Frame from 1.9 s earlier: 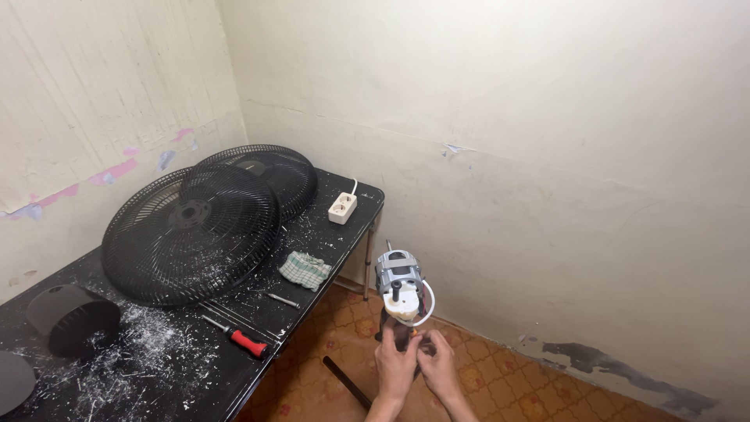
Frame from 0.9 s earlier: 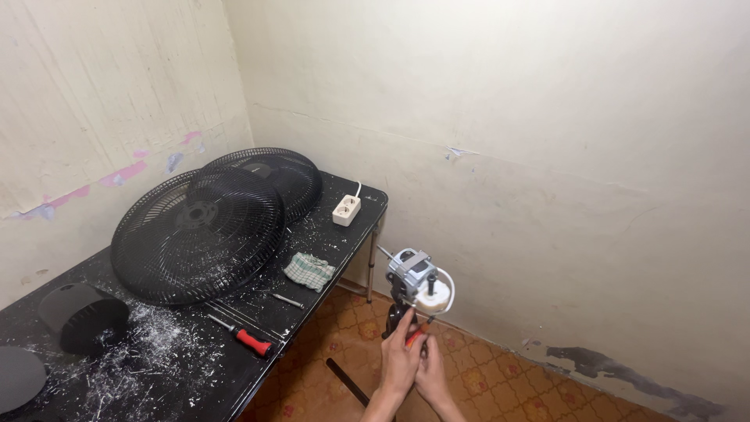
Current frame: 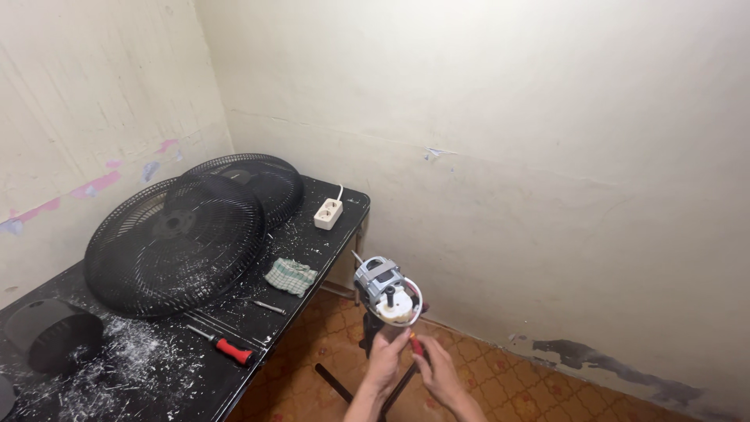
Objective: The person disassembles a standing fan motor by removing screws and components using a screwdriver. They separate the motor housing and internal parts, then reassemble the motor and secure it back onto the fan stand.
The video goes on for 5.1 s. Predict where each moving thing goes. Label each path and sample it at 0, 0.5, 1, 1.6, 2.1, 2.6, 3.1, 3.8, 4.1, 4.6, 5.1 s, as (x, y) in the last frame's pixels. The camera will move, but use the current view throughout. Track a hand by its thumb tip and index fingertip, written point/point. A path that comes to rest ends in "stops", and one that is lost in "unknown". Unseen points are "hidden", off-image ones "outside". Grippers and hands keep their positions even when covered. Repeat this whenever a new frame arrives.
small red and yellow screwdriver: (416, 343) (397, 359) (400, 351) (399, 351) (400, 353) (403, 351) (398, 352) (400, 356) (404, 360) hidden hidden
white plastic gearbox with black knob: (395, 306) (394, 310) (383, 309) (381, 310) (383, 308) (381, 310) (381, 308) (382, 314) (381, 316) (388, 318) (387, 314)
left hand: (408, 331)/(410, 315) (393, 339)/(395, 332) (394, 336)/(395, 323) (393, 333)/(396, 325) (394, 331)/(396, 323) (393, 331)/(395, 325) (394, 333)/(393, 323) (396, 337)/(394, 330) (393, 338)/(392, 332) (399, 341)/(399, 336) (399, 338)/(399, 332)
right hand: (415, 356)/(417, 339) (391, 368)/(394, 354) (400, 364)/(397, 354) (394, 360)/(397, 347) (409, 349)/(402, 369) (405, 359)/(401, 352) (390, 365)/(396, 343) (395, 362)/(399, 351) (395, 365)/(398, 355) (401, 367)/(400, 355) (399, 355)/(402, 336)

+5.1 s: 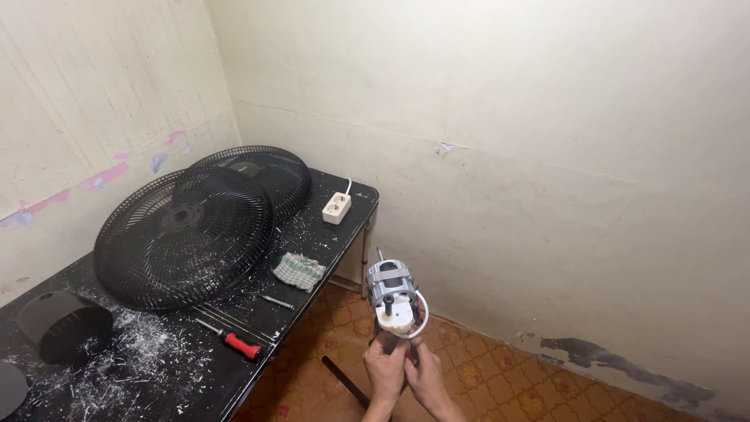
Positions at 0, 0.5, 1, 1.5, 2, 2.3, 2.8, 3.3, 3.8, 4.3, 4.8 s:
small red and yellow screwdriver: hidden hidden hidden hidden hidden hidden (407, 362) (379, 358) (349, 353) (271, 324) (254, 323)
small silver screw: hidden hidden hidden hidden hidden hidden hidden hidden (321, 343) (198, 378) (204, 382)
left hand: (405, 338)/(406, 332) (403, 338)/(402, 329) (403, 338)/(405, 334) (405, 338)/(401, 327) (404, 340)/(405, 336) (402, 344)/(402, 341) (397, 344)/(402, 341) (398, 350)/(400, 346) (309, 341)/(318, 336) (196, 384)/(199, 375) (206, 387)/(205, 373)
right hand: (404, 355)/(407, 335) (405, 354)/(411, 346) (404, 353)/(409, 344) (406, 356)/(408, 346) (403, 358)/(409, 348) (403, 367)/(403, 359) (402, 367)/(403, 363) (399, 373)/(400, 368) (347, 364)/(346, 344) (271, 331)/(273, 320) (254, 328)/(257, 320)

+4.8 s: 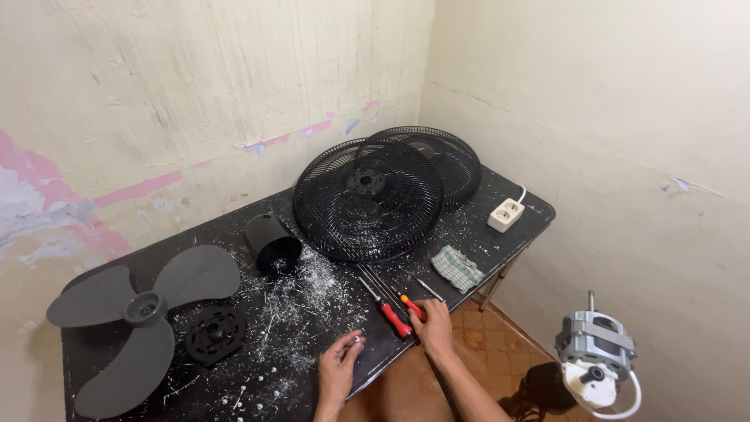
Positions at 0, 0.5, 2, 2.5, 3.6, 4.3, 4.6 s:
small silver screw: (357, 339) (359, 341) (465, 375) hidden (482, 368) (430, 390) (419, 356)
left hand: (359, 344)/(359, 331) (359, 345)/(360, 334) (463, 381)/(469, 370) (434, 346)/(488, 331) (427, 328)/(500, 306) (390, 351)/(446, 330) (416, 364)/(418, 355)
right hand: (410, 310)/(415, 303) (410, 309)/(418, 302) (474, 386)/(473, 377) (501, 397)/(505, 390) outside/(491, 404) (431, 401)/(437, 391) (415, 378)/(421, 365)

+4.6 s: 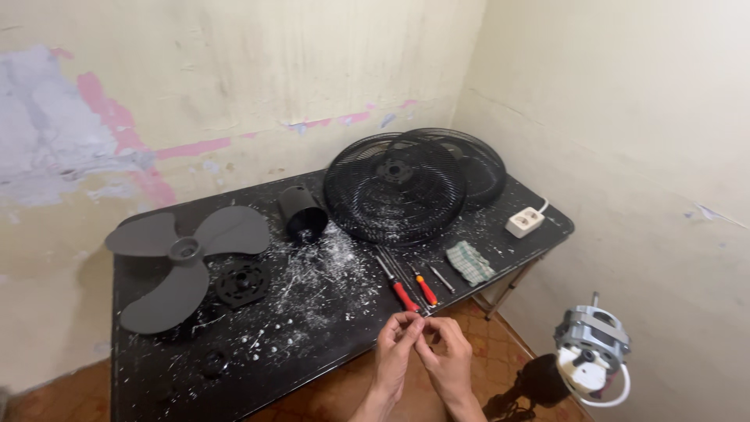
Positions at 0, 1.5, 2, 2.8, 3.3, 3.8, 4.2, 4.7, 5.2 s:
white plastic gearbox with black knob: (582, 372) (582, 372) (582, 372) (582, 372) (582, 372) (582, 372) (582, 372) (582, 372) (614, 367)
silver fan motor on black stand: (593, 334) (593, 334) (593, 334) (593, 334) (593, 334) (593, 334) (593, 334) (588, 330) (611, 331)
small silver screw: (422, 315) (288, 326) (279, 332) (278, 329) (281, 324) hidden hidden hidden hidden
left hand: (418, 321)/(421, 317) (284, 334)/(284, 327) (276, 339)/(278, 330) (278, 340)/(280, 331) (270, 331)/(277, 324) (381, 305)/(380, 302) (531, 370)/(529, 319) (559, 398)/(565, 341) (591, 393)/(586, 349)
right hand: (416, 332)/(423, 322) (351, 346)/(348, 340) (350, 347)/(347, 341) (349, 346)/(347, 341) (354, 348)/(350, 343) (447, 372)/(448, 365) (585, 410)/(590, 406) (592, 404)/(634, 394) (585, 400)/(637, 383)

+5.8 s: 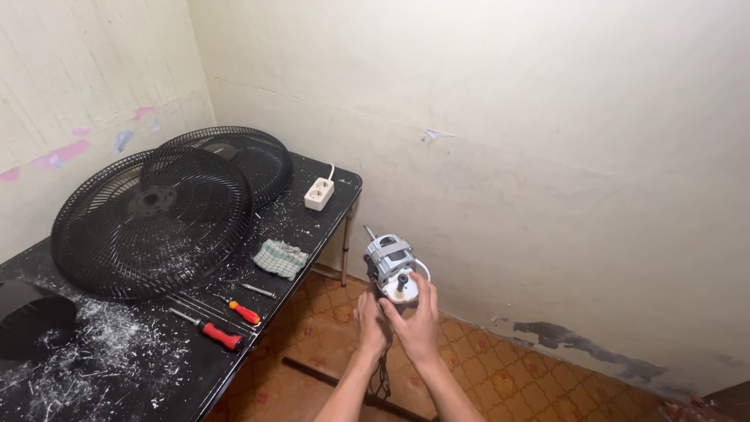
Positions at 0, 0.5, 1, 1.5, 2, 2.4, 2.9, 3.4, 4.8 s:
white plastic gearbox with black knob: (401, 288) (406, 284) (407, 286) (415, 287) (394, 294) (385, 278) (381, 284) (382, 288) (386, 274)
silver fan motor on black stand: (389, 257) (380, 261) (382, 265) (383, 266) (374, 261) (367, 250) (360, 252) (366, 256) (401, 247)
left hand: (393, 299)/(383, 284) (396, 297)/(342, 264) (396, 305)/(366, 270) (402, 311)/(374, 279) (407, 306)/(399, 262) (395, 289)/(383, 247) (390, 295)/(379, 254) (390, 304)/(384, 258) (381, 282)/(382, 252)
right hand: (382, 300)/(412, 271) (393, 293)/(408, 263) (394, 299)/(406, 271) (412, 306)/(415, 268) (408, 312)/(411, 279) (403, 297)/(402, 290) (380, 279)/(365, 284) (369, 324)/(359, 302) (407, 297)/(410, 279)

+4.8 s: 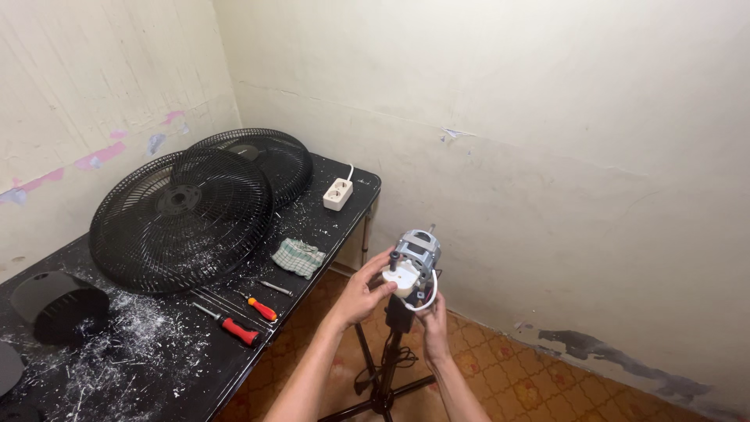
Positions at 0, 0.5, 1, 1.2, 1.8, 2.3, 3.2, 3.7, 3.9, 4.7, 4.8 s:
white plastic gearbox with black knob: (401, 278) (400, 281) (397, 275) (394, 274) (388, 281) (373, 293) (353, 287) (402, 318) (418, 330) stops
silver fan motor on black stand: (417, 251) (415, 255) (413, 251) (413, 252) (411, 260) (402, 266) stops
left hand: (396, 286)/(398, 255) (386, 277)/(395, 261) (409, 283)/(385, 256) (406, 278)/(386, 258) (396, 284)/(384, 262) (378, 300)/(364, 274) (322, 287)/(354, 267) (372, 302)/(413, 296) (388, 312)/(422, 303) (396, 310)/(432, 306) (395, 310)/(431, 304)
right hand: (424, 302)/(428, 283) (408, 288)/(408, 275) (407, 284)/(404, 274) (404, 286)/(397, 279) (423, 299)/(422, 275) (421, 302)/(429, 272) (410, 297)/(421, 261) (412, 346)/(426, 291) (425, 350)/(425, 310) (422, 350)/(432, 328) (424, 350)/(435, 326)

